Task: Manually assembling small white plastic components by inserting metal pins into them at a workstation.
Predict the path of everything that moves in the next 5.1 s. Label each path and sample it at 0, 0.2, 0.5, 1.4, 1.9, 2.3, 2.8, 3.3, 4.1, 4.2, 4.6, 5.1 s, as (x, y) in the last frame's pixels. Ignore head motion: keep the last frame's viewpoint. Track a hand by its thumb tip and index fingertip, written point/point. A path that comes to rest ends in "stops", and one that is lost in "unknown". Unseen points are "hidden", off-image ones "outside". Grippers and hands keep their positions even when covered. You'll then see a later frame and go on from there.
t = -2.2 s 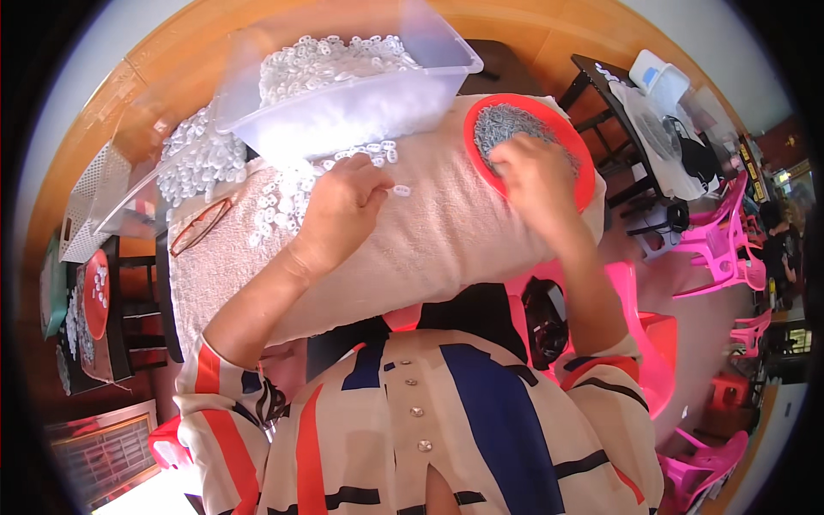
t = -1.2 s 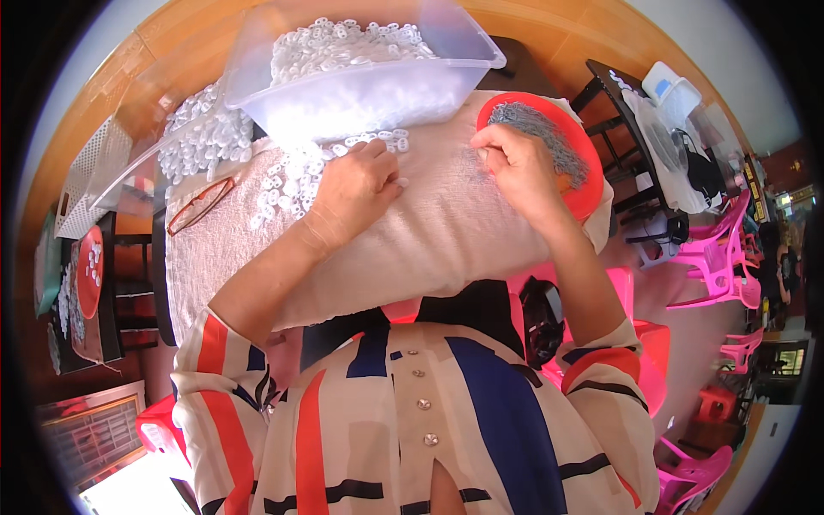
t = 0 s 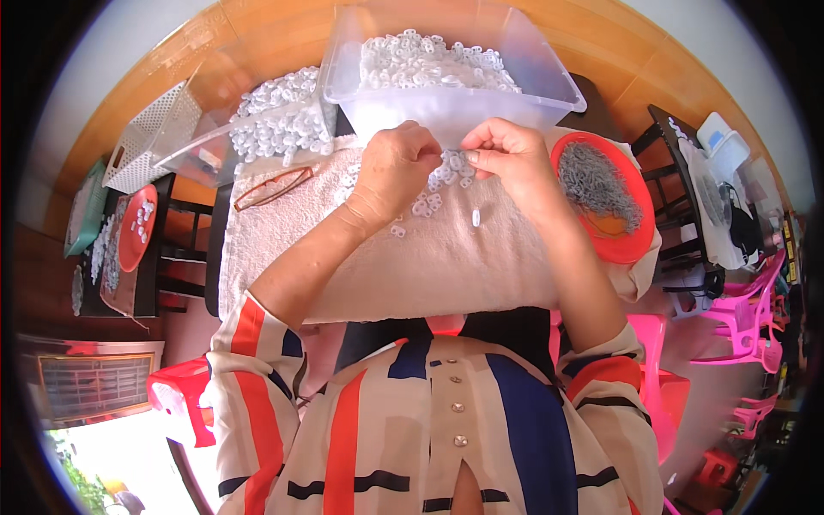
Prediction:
small white plastic base with holes: hidden hidden hidden (463, 161) (462, 159) (459, 160) (463, 160) (461, 160) (426, 138) (423, 134) (429, 140) (431, 146)
left hand: (440, 166)/(440, 159) (455, 181)/(460, 177) (463, 167)/(463, 165) (458, 159)/(460, 163) (455, 157)/(459, 160) (454, 157)/(459, 159) (459, 161)/(459, 164) (457, 161)/(459, 165) (416, 133)/(422, 137) (415, 133)/(419, 134) (425, 140)/(426, 142) (427, 147)/(426, 148)
right hand: (472, 154)/(467, 150) (479, 157)/(471, 153) (490, 151)/(481, 142) (472, 159)/(466, 152) (474, 159)/(469, 146) (472, 161)/(468, 148) (476, 161)/(474, 150) (470, 161)/(468, 147) (466, 174)/(456, 167) (464, 177)/(455, 170) (455, 187)/(448, 181) (457, 186)/(450, 184)

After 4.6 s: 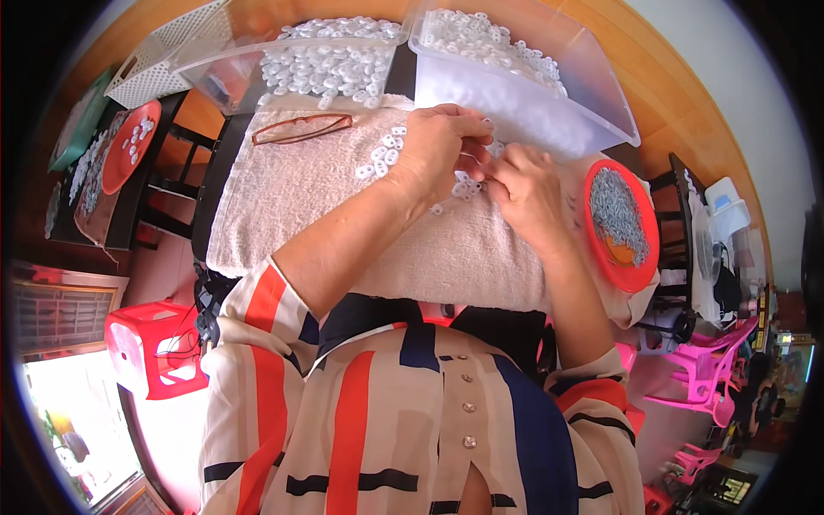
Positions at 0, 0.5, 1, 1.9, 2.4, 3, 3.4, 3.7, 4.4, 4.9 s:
small white plastic base with holes: (489, 125) (488, 132) (484, 131) (487, 137) (485, 133) (482, 127) (481, 124) (480, 124) (504, 148) (511, 155)
left hand: (485, 124)/(485, 126) (483, 131)/(481, 132) (484, 132)/(479, 133) (484, 137)/(481, 136) (497, 142)/(497, 145) (499, 140)/(498, 141) (480, 128)/(476, 128) (478, 127)/(474, 126) (502, 147)/(498, 146) (509, 155)/(506, 156)
right hand: (495, 178)/(490, 171) (497, 178)/(491, 174) (498, 178)/(491, 172) (508, 176)/(505, 171) (507, 178)/(508, 173) (506, 180)/(505, 170) (504, 176)/(495, 168) (501, 179)/(491, 174) (518, 161)/(519, 153) (526, 162)/(527, 155)

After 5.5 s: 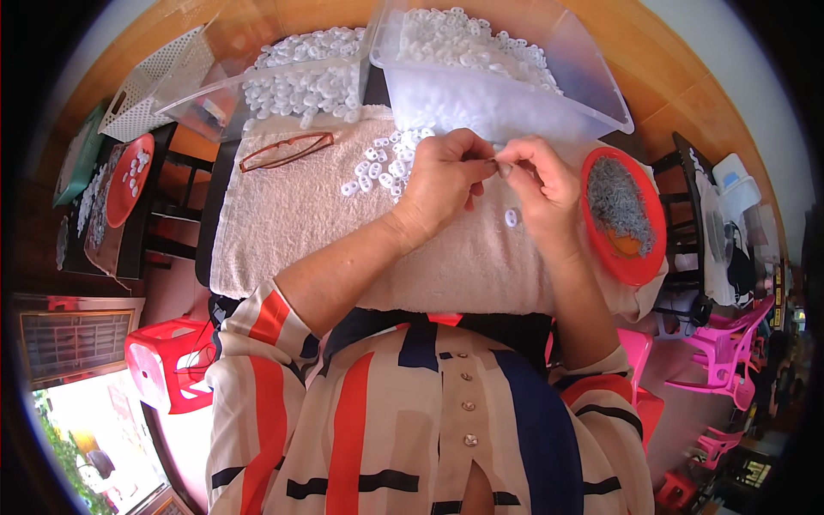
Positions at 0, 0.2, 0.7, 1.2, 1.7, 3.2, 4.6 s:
white oval plastic cap: (511, 218) (511, 218) (511, 218) (511, 218) (511, 218) (521, 230) (510, 172)
small white plastic base with holes: (497, 162) (492, 156) (491, 157) (482, 164) (479, 147) (494, 165) (493, 163)
left hand: (493, 166)/(493, 163) (491, 159)/(489, 158) (489, 157)/(486, 158) (483, 164)/(480, 166) (479, 150)/(474, 151) (493, 170)/(489, 169) (492, 169)/(490, 171)
right hand: (509, 166)/(507, 158) (510, 159)/(512, 148) (507, 156)/(505, 155) (494, 160)/(493, 164) (542, 178)/(538, 171) (530, 231)/(528, 223) (514, 168)/(508, 172)

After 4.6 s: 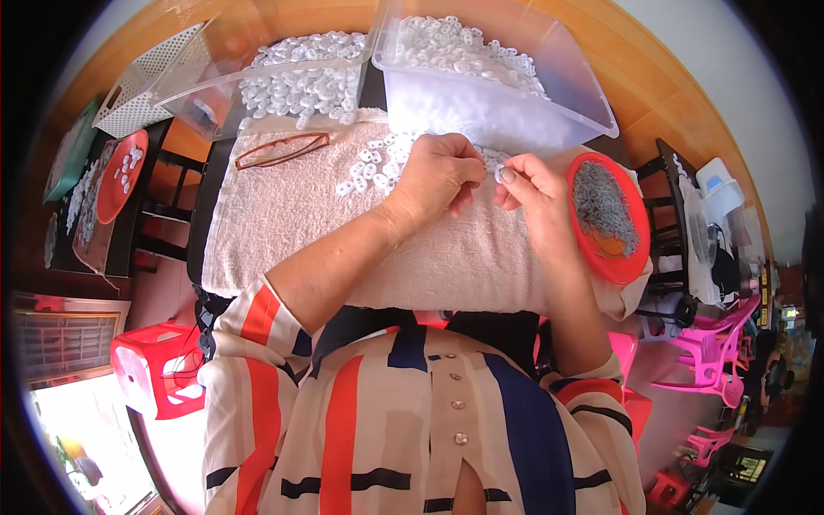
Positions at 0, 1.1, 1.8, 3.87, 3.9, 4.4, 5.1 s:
small white plastic base with holes: (484, 166) (504, 178) (508, 184) hidden hidden hidden hidden
small white plastic base with holes: hidden hidden hidden hidden hidden (462, 163) (471, 190)
left hand: (483, 172)/(481, 174) (500, 175)/(497, 176) (508, 183)/(512, 180) (395, 147)/(393, 145) (411, 151)/(408, 150) (455, 161)/(458, 164) (472, 195)/(472, 193)
right hand: (504, 171)/(497, 175) (512, 175)/(501, 180) (516, 180)/(502, 191) (536, 203)/(532, 197) (534, 201)/(531, 194) (507, 190)/(502, 181) (528, 198)/(520, 190)

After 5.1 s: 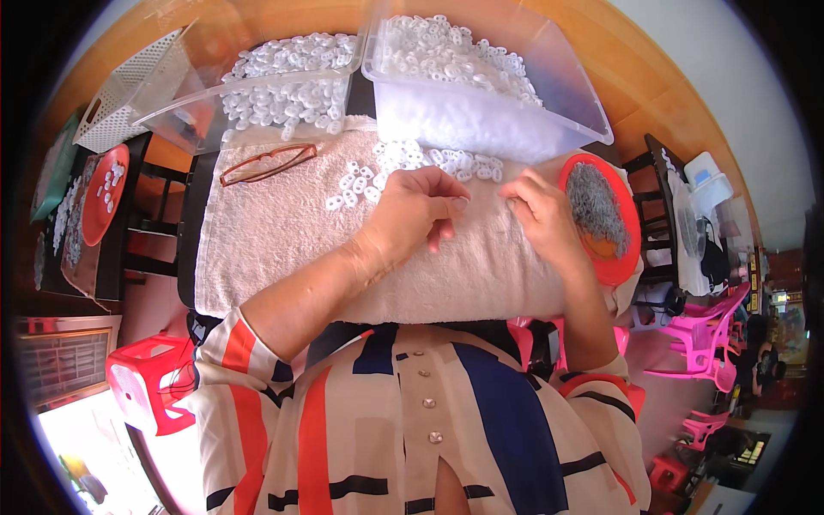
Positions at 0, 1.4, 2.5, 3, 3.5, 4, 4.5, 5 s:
small white plastic base with holes: (462, 200) (445, 167) (436, 153) (457, 175) stops
small metal pin: hidden hidden (500, 230) (470, 184) (466, 180) (464, 179) (464, 177) (457, 176)
left hand: (463, 205)/(463, 201) (443, 169)/(443, 170) (433, 156)/(432, 156) (455, 176)/(454, 177) unknown
right hand: (519, 204)/(511, 196) (489, 191)/(482, 186) (516, 228)/(511, 224) (482, 190)/(487, 186) (474, 184)/(482, 179) (473, 182)/(481, 178) (475, 180)/(478, 174) (464, 179)/(467, 177)

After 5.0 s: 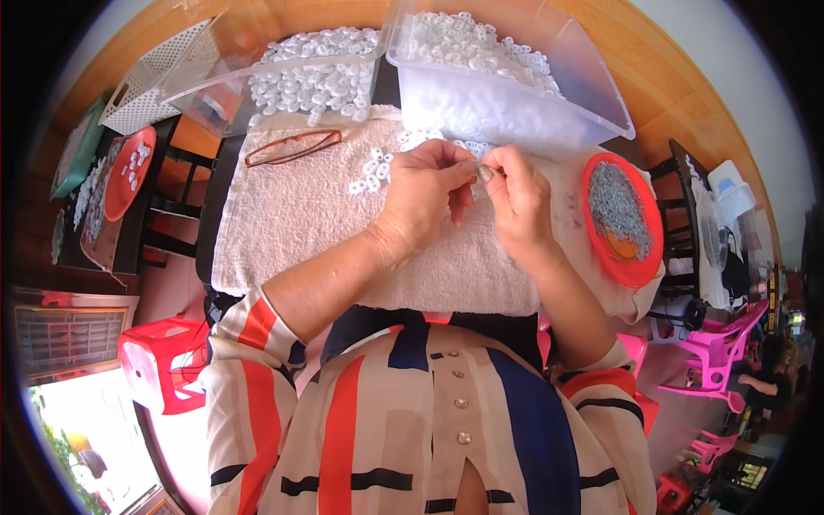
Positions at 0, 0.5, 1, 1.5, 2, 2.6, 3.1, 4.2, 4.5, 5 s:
small white plastic base with holes: (476, 165) (476, 164) (472, 167) (439, 132) (404, 97) (453, 136) (477, 150) (469, 150) stops
white oval plastic cap: hidden hidden hidden hidden hidden (507, 172) (499, 161) (501, 185) (489, 191) (491, 203)
left hand: (474, 162)/(472, 166) (471, 163)/(469, 168) (471, 164)/(469, 173) (436, 129)/(436, 136) (399, 95)/(400, 102) (450, 133)/(449, 143) (475, 148)/(470, 161) (470, 151)/(464, 161) stops
right hand: (487, 168)/(491, 166) (488, 168)/(490, 169) (483, 171)/(485, 171) (498, 155)/(497, 149) (491, 162)/(484, 152) (510, 179)/(510, 176) (508, 157)/(499, 163) (516, 181)/(516, 178) (503, 190)/(504, 184) (521, 193)/(506, 188)

